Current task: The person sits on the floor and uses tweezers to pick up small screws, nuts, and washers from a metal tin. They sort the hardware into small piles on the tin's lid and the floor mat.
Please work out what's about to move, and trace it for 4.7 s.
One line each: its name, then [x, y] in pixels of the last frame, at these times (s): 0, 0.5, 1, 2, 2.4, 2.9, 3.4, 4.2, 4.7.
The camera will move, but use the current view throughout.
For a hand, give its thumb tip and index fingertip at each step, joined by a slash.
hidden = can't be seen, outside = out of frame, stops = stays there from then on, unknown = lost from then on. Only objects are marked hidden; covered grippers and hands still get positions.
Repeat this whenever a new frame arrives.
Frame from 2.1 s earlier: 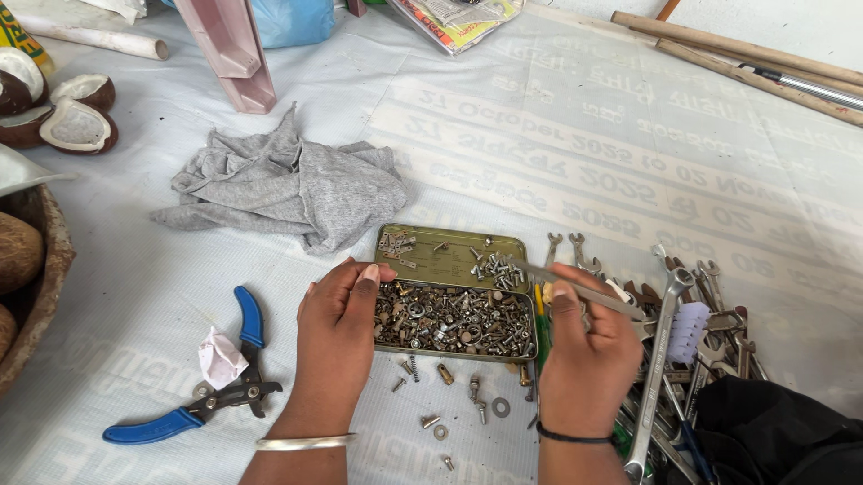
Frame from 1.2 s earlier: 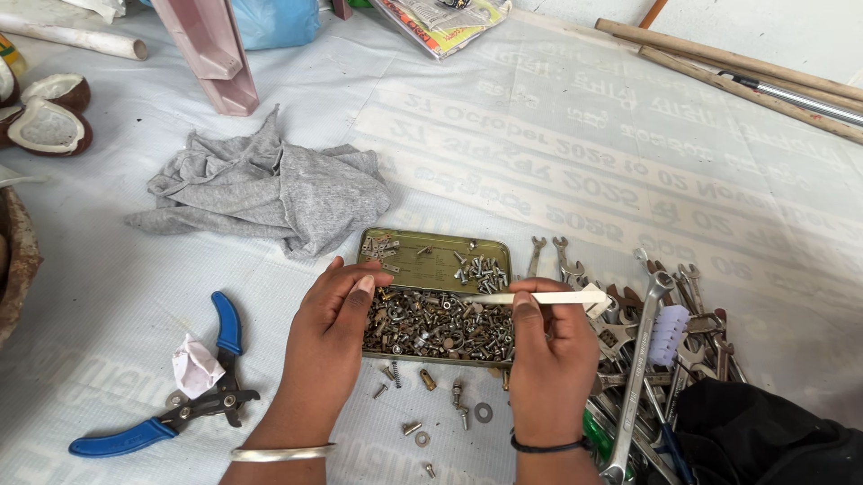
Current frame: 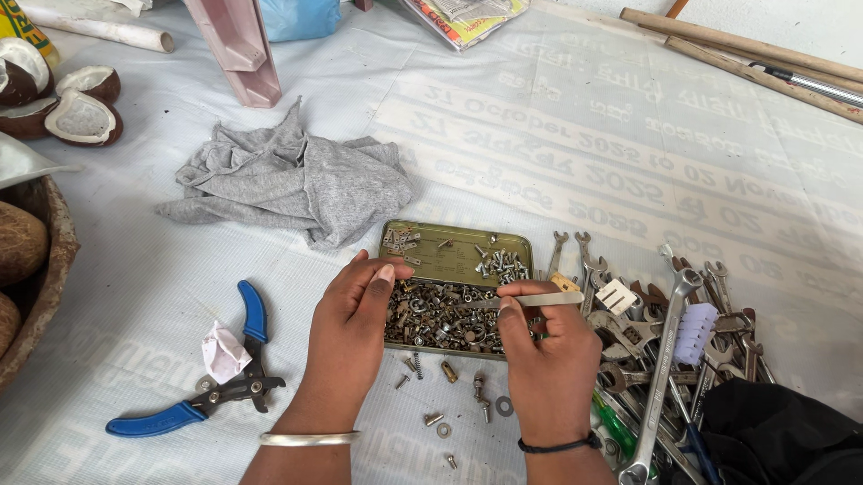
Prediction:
metal tweezers: [520, 300] [570, 296] [606, 290] [578, 298] [560, 307] [540, 292] [538, 284] [531, 295] [530, 292]
right hand: [504, 303]/[503, 291] [547, 288]/[545, 268] [591, 283]/[586, 267] [583, 302]/[568, 294] [558, 297]/[543, 292] [551, 296]/[538, 290] [540, 291]/[531, 281] [531, 300]/[527, 286] [524, 302]/[526, 280]

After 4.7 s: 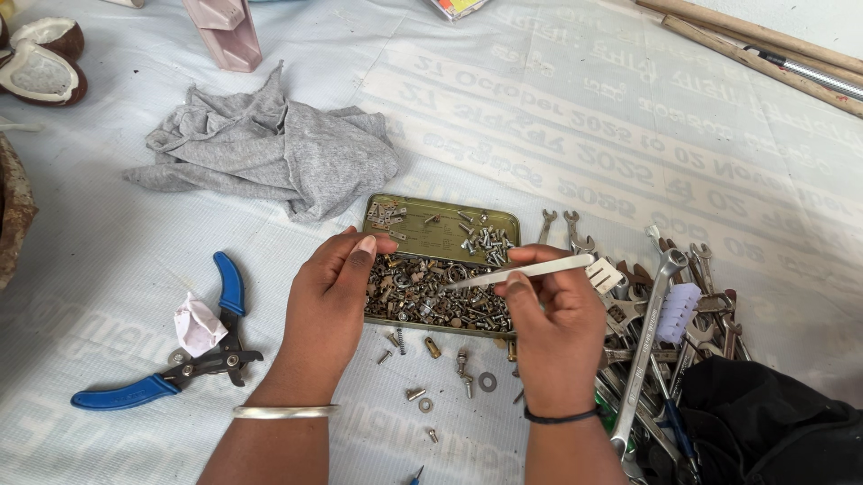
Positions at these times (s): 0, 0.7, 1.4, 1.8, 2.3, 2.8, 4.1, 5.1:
metal tweezers: [519, 272] [534, 268] [522, 270] [519, 271] [521, 270] [587, 261] [511, 276] [516, 273]
left hand: [368, 246]/[392, 251] [368, 247]/[391, 249] [369, 246]/[393, 249] [369, 246]/[392, 251] [368, 247]/[392, 250] [368, 248]/[390, 250] [421, 302]/[431, 272] [411, 299]/[429, 272]
right hand: [513, 281]/[516, 260] [518, 274]/[520, 257] [505, 281]/[505, 263] [505, 275]/[509, 261] [505, 279]/[508, 261] [579, 261]/[584, 248] [507, 274]/[507, 262] [521, 270]/[523, 257]

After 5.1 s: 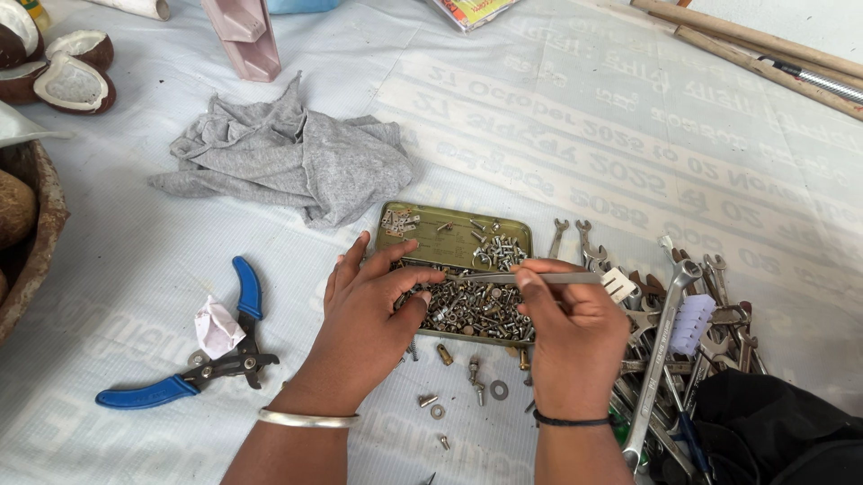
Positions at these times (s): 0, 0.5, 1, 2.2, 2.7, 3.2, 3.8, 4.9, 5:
metal tweezers: [526, 278] [528, 278] [530, 279] [520, 282] [519, 277] [544, 269] [528, 270] [522, 275] [515, 277]
left hand: [423, 301]/[440, 275] [423, 302]/[440, 276] [424, 300]/[440, 275] [417, 292]/[434, 275] [438, 317]/[444, 283] [418, 299]/[426, 283] [418, 297]/[422, 285] stops
right hand: [531, 274]/[533, 262] [530, 274]/[533, 263] [536, 275]/[540, 261] [524, 278]/[519, 270] [536, 274]/[532, 263] [539, 266]/[540, 253] [510, 278]/[524, 261] [500, 285]/[510, 266] [499, 285]/[509, 266]

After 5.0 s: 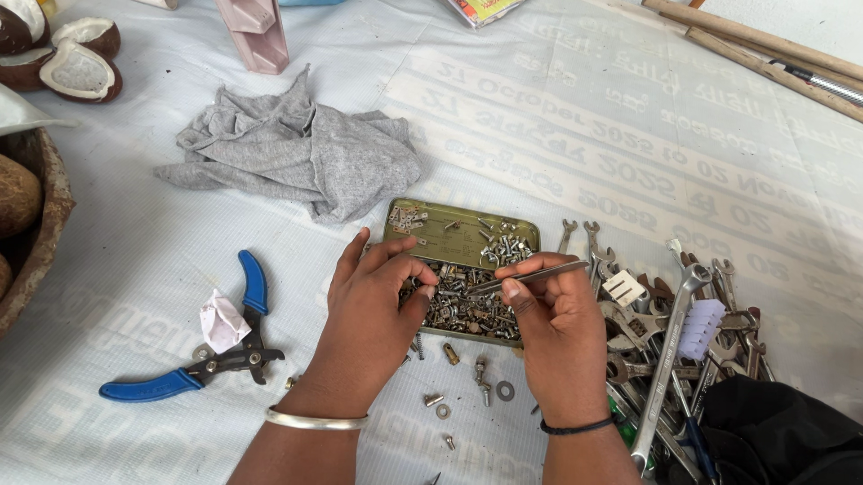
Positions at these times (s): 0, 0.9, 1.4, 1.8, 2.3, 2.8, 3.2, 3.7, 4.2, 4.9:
metal tweezers: [527, 276] [551, 268] [598, 274] [571, 272] [583, 277] [575, 279] [570, 284] [556, 280] [598, 277] [569, 271]
left hand: [426, 290]/[427, 286] [422, 281]/[426, 275] [420, 279]/[426, 262] [427, 286]/[432, 268] stops
right hand: [511, 284]/[522, 265] [535, 272]/[549, 258] [581, 267]/[590, 257] [566, 272]/[562, 260] [581, 272]/[576, 259] [568, 274]/[562, 264] [567, 273]/[558, 266] [544, 283]/[540, 272] [571, 273]/[574, 262] [565, 277]/[558, 268]

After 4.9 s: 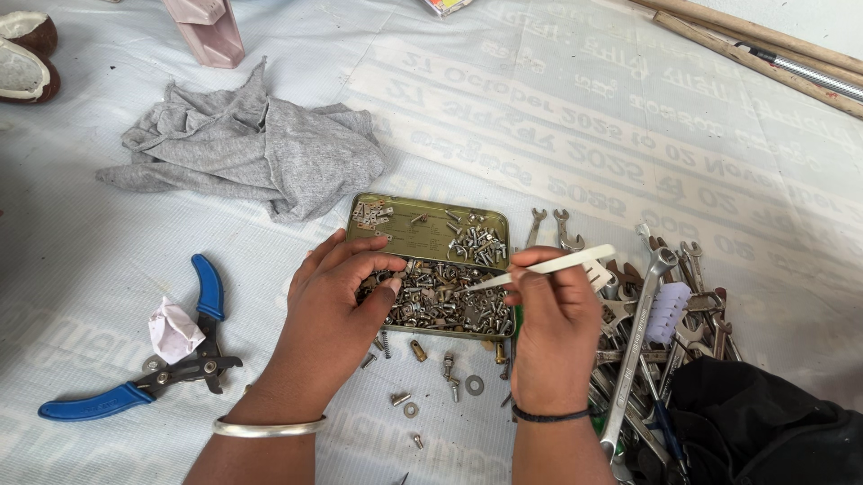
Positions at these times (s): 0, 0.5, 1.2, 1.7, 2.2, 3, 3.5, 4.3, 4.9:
metal tweezers: [538, 269] [540, 279] [572, 266] [532, 272] [530, 278] [527, 273] [489, 275] [484, 279] [499, 273]
left hand: [393, 287]/[397, 271] [392, 286]/[397, 270] [392, 286]/[397, 270] [392, 286]/[397, 270] [392, 286]/[396, 270] [370, 277]/[389, 262] [362, 271]/[385, 257] [374, 274]/[385, 267] [365, 269]/[378, 256]
right hand: [534, 275]/[526, 266] [530, 278]/[524, 270] [554, 269]/[558, 255] [527, 275]/[519, 264] [519, 277]/[509, 269] [514, 276]/[505, 263] [481, 280]/[474, 267] [461, 291]/[454, 275] [478, 278]/[475, 259]

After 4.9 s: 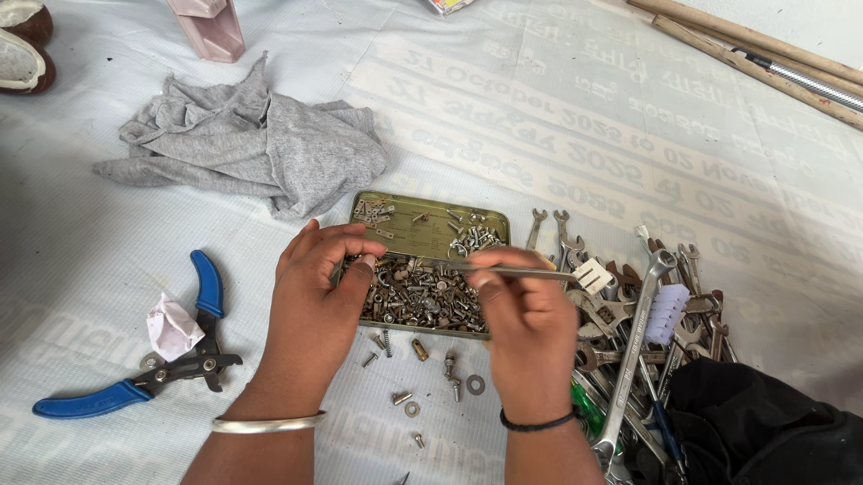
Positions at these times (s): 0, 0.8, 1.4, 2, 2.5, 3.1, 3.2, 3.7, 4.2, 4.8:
metal tweezers: [502, 271] [507, 278] [502, 279] [515, 279] [525, 277] [495, 268] [488, 273] [504, 273] stops
left hand: [366, 266]/[379, 252] [409, 301]/[415, 265] [394, 287]/[401, 269] [400, 293]/[414, 269] [392, 281]/[398, 265] [351, 258]/[369, 244] [356, 258]/[373, 245] [380, 275]/[389, 258] [379, 270]/[387, 256] [375, 267]/[386, 256]
right hand: [480, 276]/[477, 257] [494, 280]/[483, 269] [490, 286]/[482, 276] [502, 284]/[489, 275] [507, 276]/[502, 266] [489, 275]/[489, 259] [475, 279]/[475, 263] [490, 276]/[487, 261] stops

